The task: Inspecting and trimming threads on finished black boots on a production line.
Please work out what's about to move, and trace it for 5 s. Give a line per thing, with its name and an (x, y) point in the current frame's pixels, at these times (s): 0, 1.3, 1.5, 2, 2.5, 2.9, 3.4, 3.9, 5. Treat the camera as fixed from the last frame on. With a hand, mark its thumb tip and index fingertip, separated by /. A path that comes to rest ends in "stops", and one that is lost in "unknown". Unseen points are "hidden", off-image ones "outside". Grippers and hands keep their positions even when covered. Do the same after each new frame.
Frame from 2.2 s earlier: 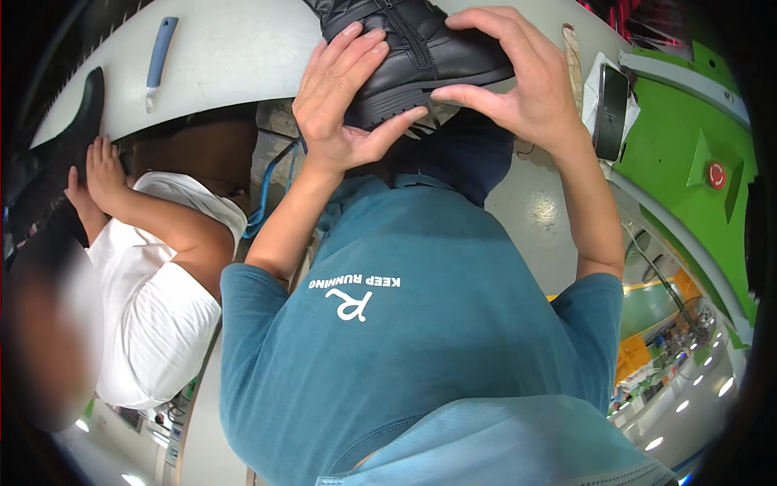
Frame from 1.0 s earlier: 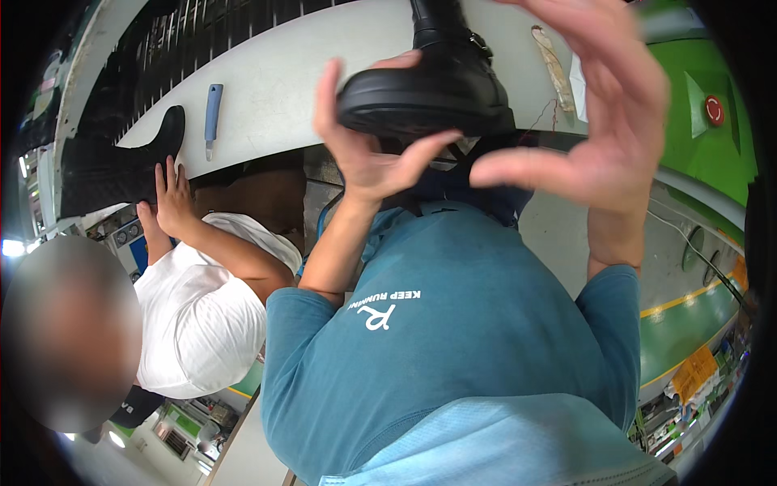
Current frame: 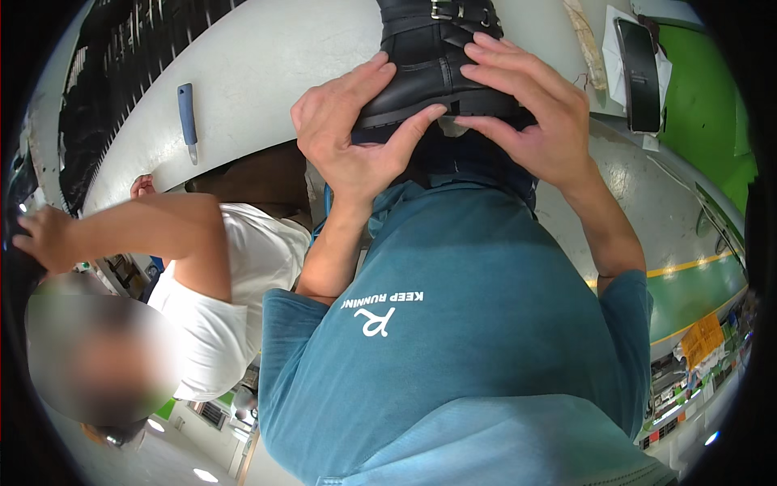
black quilted boot with buckles: (439, 43) outside outside hidden hidden hidden hidden hidden hidden
left hand: (433, 110)/(389, 73) (438, 35)/(370, 2) (401, 12)/(373, 0) (126, 10)/outside unknown
right hand: (473, 118)/(471, 73) (511, 42)/outside (515, 30)/(527, 2) (508, 34)/(511, 14) (494, 43)/(495, 30) (490, 43)/(490, 33) (484, 45)/(484, 37) unknown

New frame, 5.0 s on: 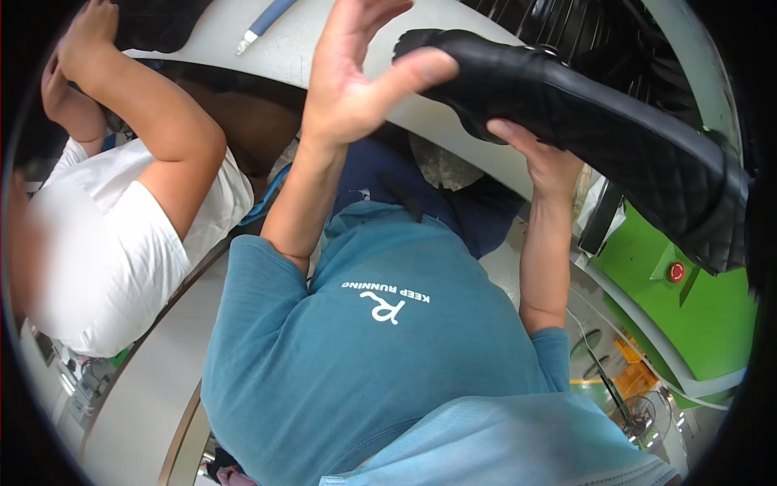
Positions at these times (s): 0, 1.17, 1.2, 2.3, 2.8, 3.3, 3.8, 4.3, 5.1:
black quilted boot with buckles: (583, 122) (541, 128) (539, 127) (514, 125) (534, 143) (512, 257) (508, 256) (568, 117) (563, 93)
left hand: (462, 66)/outside (407, 93)/(415, 55) (405, 93)/(414, 57) (413, 128)/(407, 73) (436, 149)/(424, 72) (425, 159)/(439, 113) (418, 153)/(431, 121) (453, 189)/(491, 122) (521, 172)/(534, 139)
right hand: (484, 128)/(504, 87) (480, 142)/(494, 120) (479, 141)/(493, 119) (493, 120)/(513, 95) (501, 164)/(510, 127) (494, 214)/(498, 191) (493, 211)/(490, 185) (513, 160)/(524, 110) (551, 127)/(550, 119)

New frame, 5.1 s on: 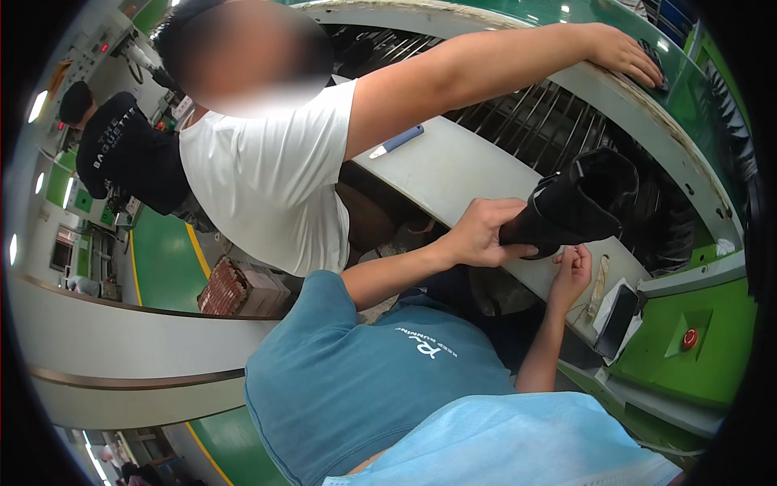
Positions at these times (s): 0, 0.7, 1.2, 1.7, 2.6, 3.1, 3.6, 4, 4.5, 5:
black quilted boot with buckles: (571, 209) (659, 129) hidden hidden hidden hidden hidden hidden outside outside
black quilted boot with open zipper: hidden (615, 182) (615, 182) (615, 182) (608, 183) (611, 176) (583, 195) (583, 191) (582, 194) (553, 191)
left hand: (529, 251)/(535, 224) (626, 14)/outside outside outside (547, 168)/(547, 166) (550, 168)/(547, 164) (552, 180)/(564, 147) (606, 169)/(628, 172) (597, 172)/(611, 169) (535, 95)/(572, 109)
right hand: (571, 246)/(571, 242) (557, 237)/(555, 237) (550, 241)/(551, 242) (550, 245)/(552, 245) (608, 207)/(618, 187) (627, 180)/(631, 179) (611, 212)/(605, 225) (620, 194)/(596, 201) (604, 196)/(590, 208) (576, 223)/(560, 226)

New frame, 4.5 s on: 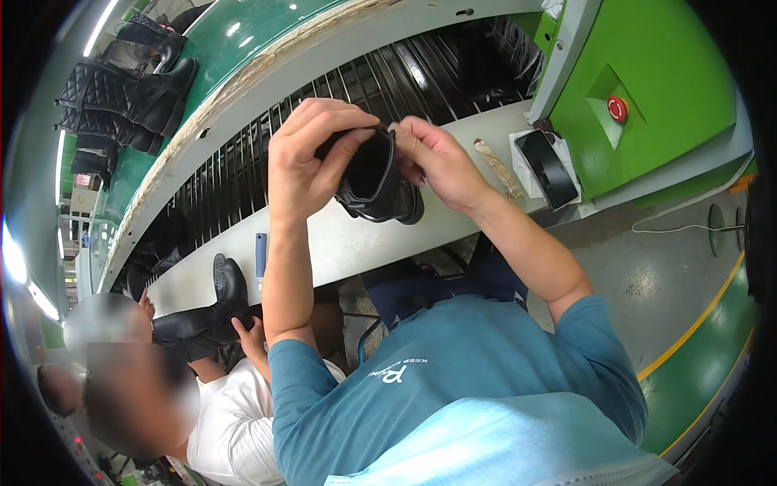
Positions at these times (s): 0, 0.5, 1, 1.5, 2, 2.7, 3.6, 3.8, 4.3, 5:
black quilted boot with open zipper: (370, 173) (366, 178) (456, 247) (455, 246) (462, 238) (464, 227) (469, 279) (444, 283) (427, 288) (424, 285)
black rubber boot sole: hidden hidden hidden hidden hidden hidden (374, 205) (371, 217) (362, 177) (361, 176)
left hand: (363, 134)/(366, 119) (261, 149)/(301, 107) (477, 275)/(467, 256) (436, 161)/(410, 125) outside outside (359, 172)/(358, 154) (362, 179)/(362, 157) (390, 205)/(363, 163) (386, 201)/(366, 163)
right hand: (399, 133)/(402, 155) (421, 158)/(414, 175) (426, 160)/(414, 170) (437, 183)/(425, 170) (447, 169)/(416, 177) (454, 158)/(414, 180) (471, 197)/(424, 215) (450, 210)/(413, 226) (433, 222)/(404, 231) (429, 221)/(404, 227)

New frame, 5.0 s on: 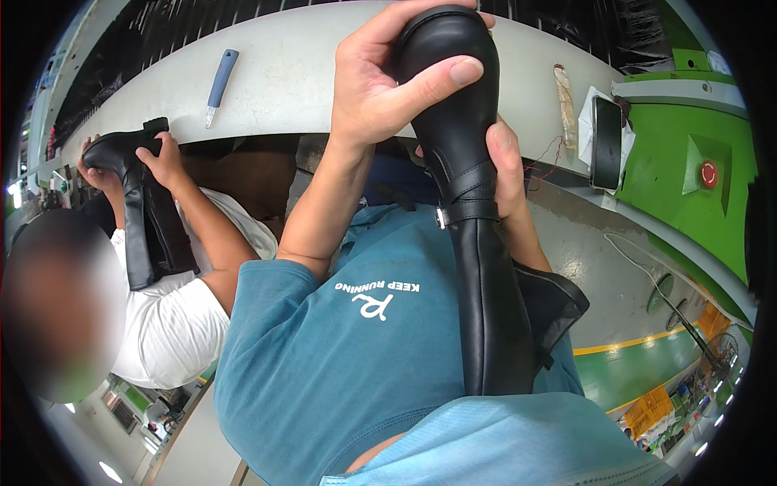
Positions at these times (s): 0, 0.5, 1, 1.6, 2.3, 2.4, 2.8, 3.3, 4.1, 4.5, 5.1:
black quilted boot with open zipper: (474, 213) (479, 210) (482, 217) (484, 220) (494, 181) (496, 181) (512, 175) (517, 166) (433, 86) (429, 99) (421, 106)
black rubber boot sole: (439, 12) (442, 11) (451, 15) (454, 18) (448, 27) (451, 36) (447, 79) (436, 73) (437, 146) (415, 158) (416, 152)
left hand: (479, 66)/(463, 0) (490, 71)/outside (495, 85)/(482, 6) (485, 82)/(476, 12) (418, 51)/outside (409, 67)/(354, 6) (426, 151)/(414, 75) (408, 136)/(399, 82) (405, 168)/(393, 127) (415, 175)/(397, 126) (411, 168)/(395, 133)
right hand: (504, 124)/(441, 105) (510, 123)/(444, 100) (510, 132)/(451, 98) (512, 130)/(452, 96) (464, 138)/(508, 95) (481, 131)/(522, 93) (545, 121)/(568, 81) (524, 124)/(517, 87) (479, 79)/(484, 53) (431, 163)/(417, 143) (418, 156)/(424, 121)

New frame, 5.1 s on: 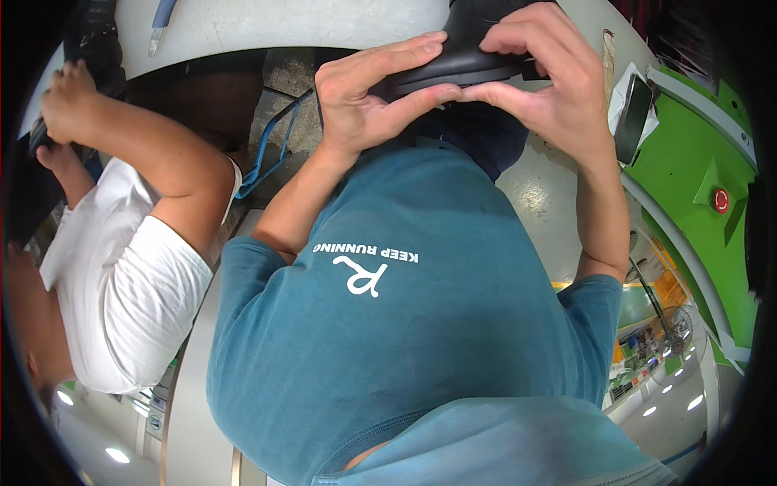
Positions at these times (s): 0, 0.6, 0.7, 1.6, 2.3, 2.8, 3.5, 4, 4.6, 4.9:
black quilted boot with open zipper: (486, 27) outside outside outside outside outside (507, 1) outside outside outside
black rubber boot sole: (467, 77) (498, 74) (500, 71) (610, 37) (617, 46) (629, 41) (633, 54) (628, 42) (630, 10) (638, 15)
left hand: (449, 91)/(441, 49) (453, 91)/(439, 45) (452, 91)/(439, 46) (527, 37)/outside (506, 59)/outside (519, 62)/outside (528, 75)/outside (518, 64)/outside (524, 12)/outside (529, 17)/outside
right hand: (476, 84)/(493, 46) outside outside/(547, 2) unknown

